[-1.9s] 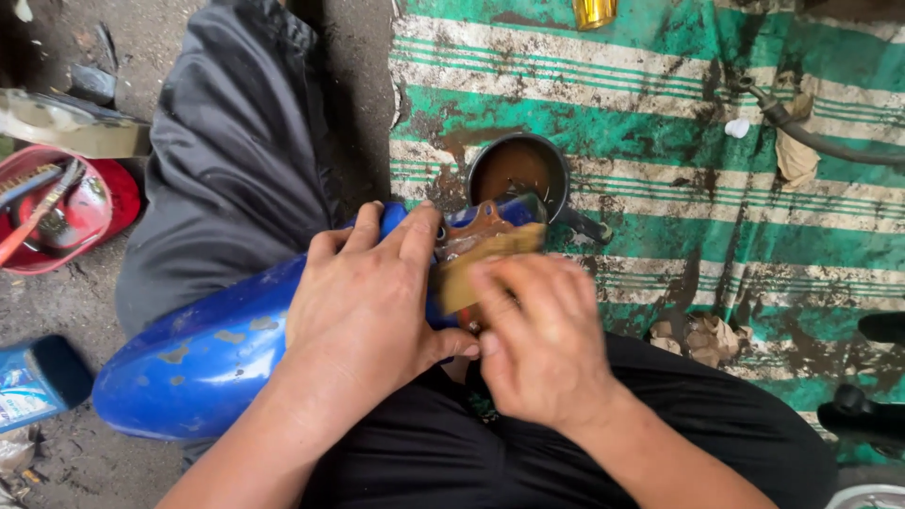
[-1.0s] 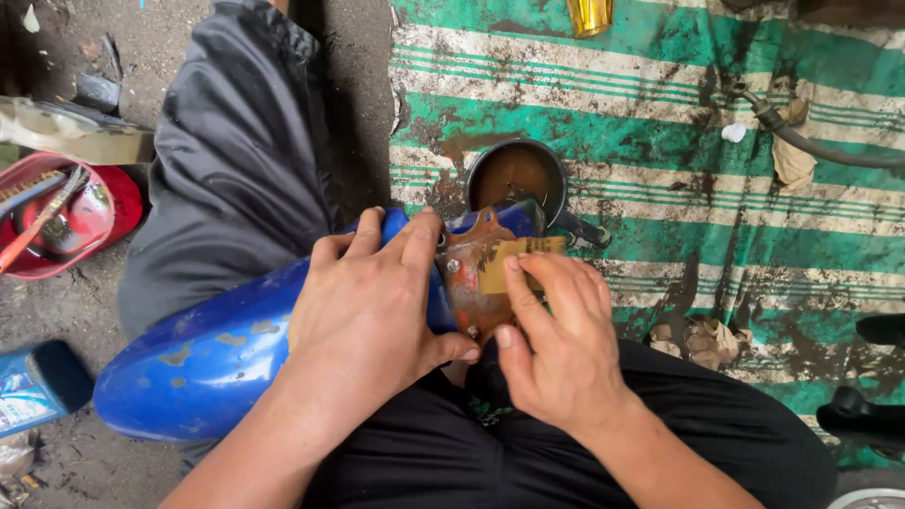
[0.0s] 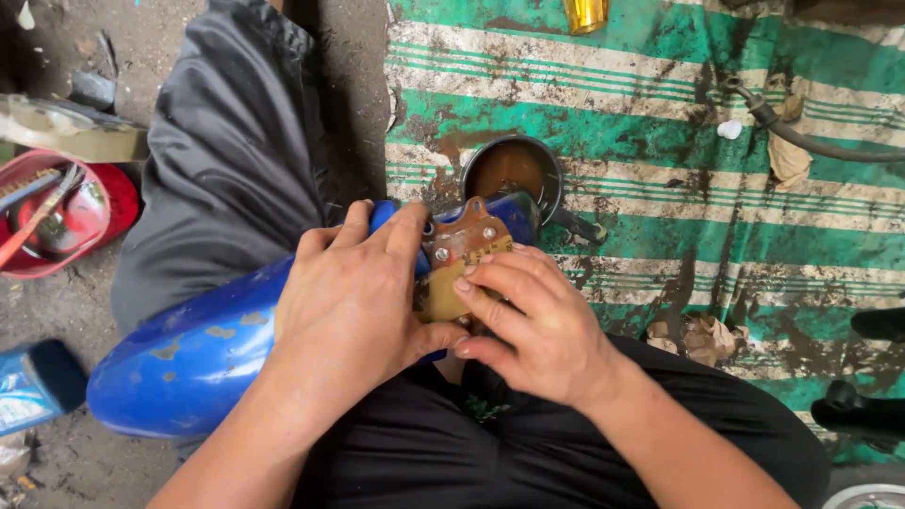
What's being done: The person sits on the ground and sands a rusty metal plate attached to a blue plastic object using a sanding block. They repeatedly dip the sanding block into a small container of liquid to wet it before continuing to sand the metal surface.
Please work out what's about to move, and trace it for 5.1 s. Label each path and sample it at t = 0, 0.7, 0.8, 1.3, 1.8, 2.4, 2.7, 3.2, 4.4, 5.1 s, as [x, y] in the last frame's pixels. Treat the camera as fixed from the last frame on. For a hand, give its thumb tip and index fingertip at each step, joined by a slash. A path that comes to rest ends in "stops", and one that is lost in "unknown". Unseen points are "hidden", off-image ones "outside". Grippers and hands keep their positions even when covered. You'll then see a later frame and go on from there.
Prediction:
blue plastic fender with rusty metal plate: [297, 318] [298, 303] [301, 296] [303, 296] [301, 311] [297, 304] [287, 304] [288, 301] [292, 296] [302, 300]
tan folded sandpaper piece: [464, 284] [527, 158] [509, 164] [508, 176] [466, 226] [476, 231] [460, 201] [469, 221] [492, 247] [481, 262]
left hand: [444, 336]/[414, 210] [450, 335]/[404, 201] [453, 337]/[404, 197] [452, 332]/[395, 195] [452, 329]/[395, 199] [451, 336]/[403, 201] [454, 330]/[405, 194] [455, 330]/[406, 200] [445, 341]/[399, 188] [441, 337]/[396, 202]
right hand: [457, 345]/[458, 288] [548, 172]/[551, 164] [526, 175]/[526, 168] [509, 176]/[513, 178] [475, 323]/[463, 256] [487, 339]/[466, 259] [449, 307]/[435, 215] [472, 317]/[454, 238] [516, 259]/[474, 259] [541, 261]/[476, 269]

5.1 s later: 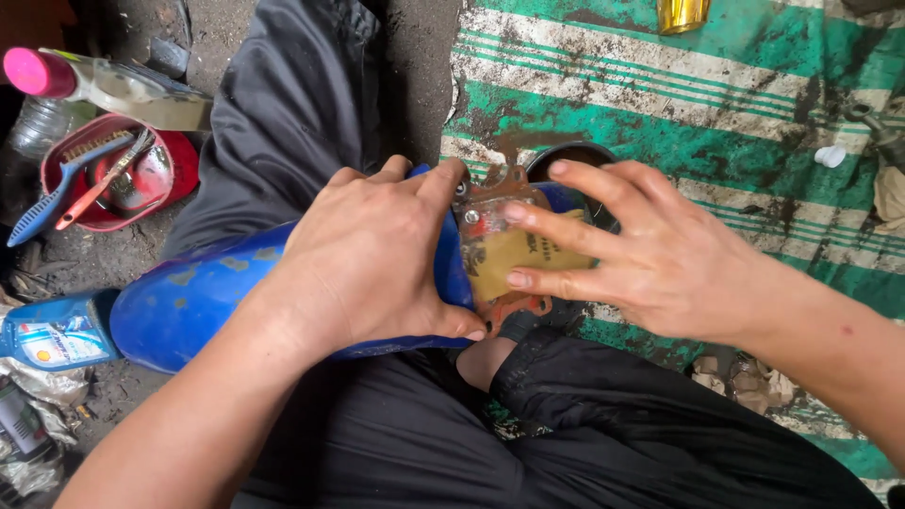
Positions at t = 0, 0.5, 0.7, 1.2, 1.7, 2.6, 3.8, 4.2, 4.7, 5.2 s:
tan folded sandpaper piece: [523, 257] [499, 259] [523, 261] [519, 237] [561, 242] [527, 299] [578, 300] [529, 323] [550, 317] [505, 328]
left hand: [468, 334]/[441, 180] [466, 336]/[443, 198] [467, 338]/[449, 183] [466, 339]/[448, 176] [471, 338]/[449, 177] [473, 334]/[447, 182] [462, 333]/[458, 157] [461, 330]/[455, 157] [465, 328]/[452, 161] [460, 324]/[457, 151]
right hand: [590, 266]/[516, 263] [527, 288]/[490, 269] [598, 268]/[512, 270] [548, 289]/[502, 240] [586, 290]/[545, 249] [505, 346]/[502, 296] [563, 326]/[559, 306] [518, 331]/[514, 313] [532, 332]/[533, 303] [486, 363]/[485, 319]

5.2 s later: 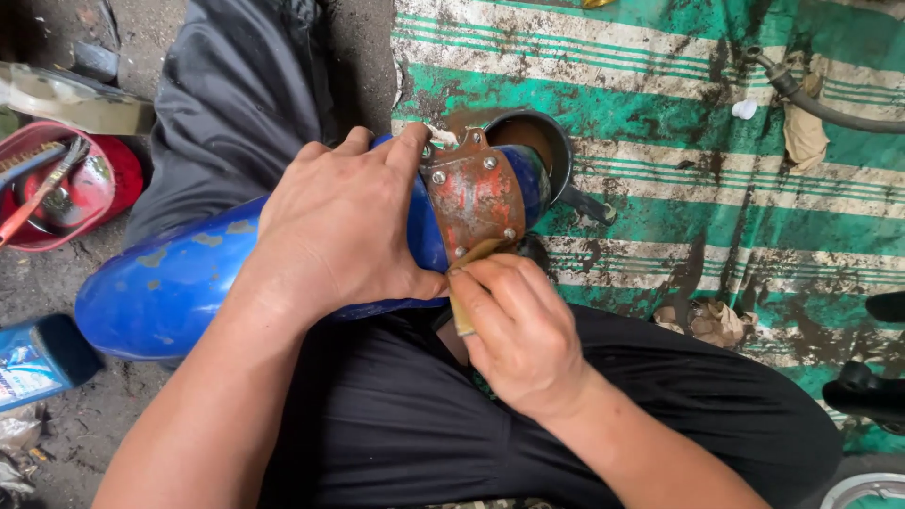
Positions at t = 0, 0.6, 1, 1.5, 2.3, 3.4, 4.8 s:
tan folded sandpaper piece: [470, 280] [499, 273] [473, 283] [573, 152] [541, 164] [488, 254] [567, 238]
right hand: [456, 317]/[449, 273] [485, 290]/[479, 265] [457, 314]/[455, 277] [596, 157]/[587, 143] [554, 188]/[554, 173] [488, 286]/[476, 264] [570, 248]/[588, 230]

